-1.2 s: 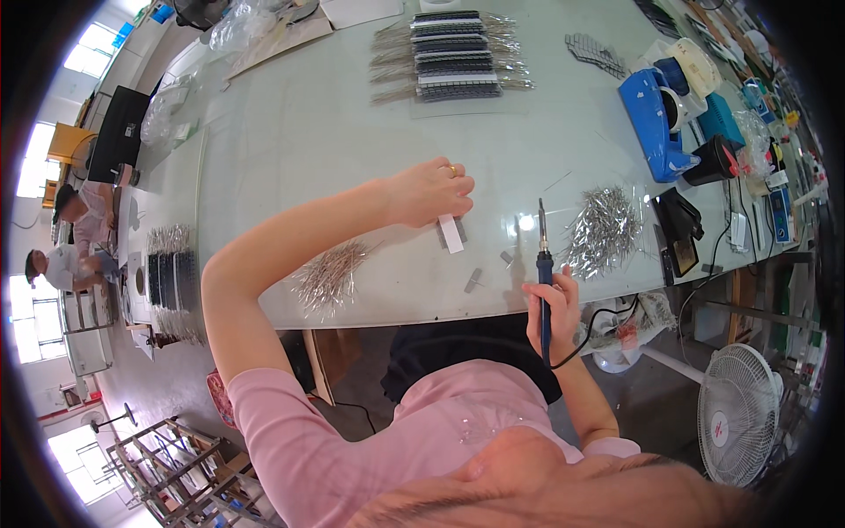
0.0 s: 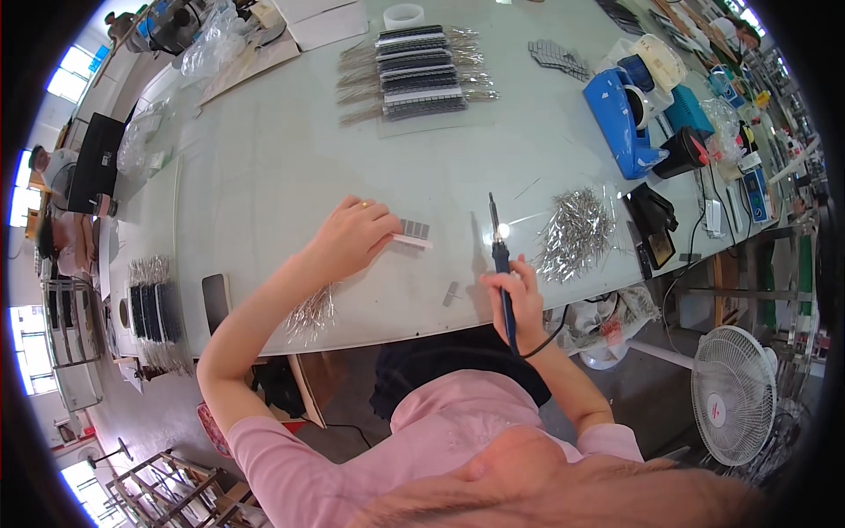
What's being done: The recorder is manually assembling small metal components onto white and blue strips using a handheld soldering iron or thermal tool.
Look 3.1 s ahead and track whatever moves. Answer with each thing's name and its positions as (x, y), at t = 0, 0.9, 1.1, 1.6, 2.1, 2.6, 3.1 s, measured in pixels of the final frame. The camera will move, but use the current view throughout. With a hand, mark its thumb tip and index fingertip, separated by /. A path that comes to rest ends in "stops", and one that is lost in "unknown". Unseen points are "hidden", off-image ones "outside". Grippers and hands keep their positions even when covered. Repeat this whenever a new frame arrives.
blue soldering iron: (502, 264) (485, 272) (502, 262) (476, 263) (500, 262) (517, 268) (506, 268)
white strip with gray cells: (411, 235) (395, 300) (403, 294) (422, 297) (455, 291) stops
small gray rectangular piece: (452, 293) (452, 293) (452, 293) (454, 289) (479, 281) stops
left hand: (391, 238)/(392, 234) (378, 309)/(380, 302) (386, 308)/(390, 301) (406, 309)/(414, 302) (438, 305)/(448, 298) stops
right hand: (492, 285)/(491, 277) (458, 309)/(470, 287) (468, 301)/(483, 281) (464, 300)/(465, 280) (494, 302)/(492, 281) (494, 311)/(506, 290) (487, 308)/(494, 288)

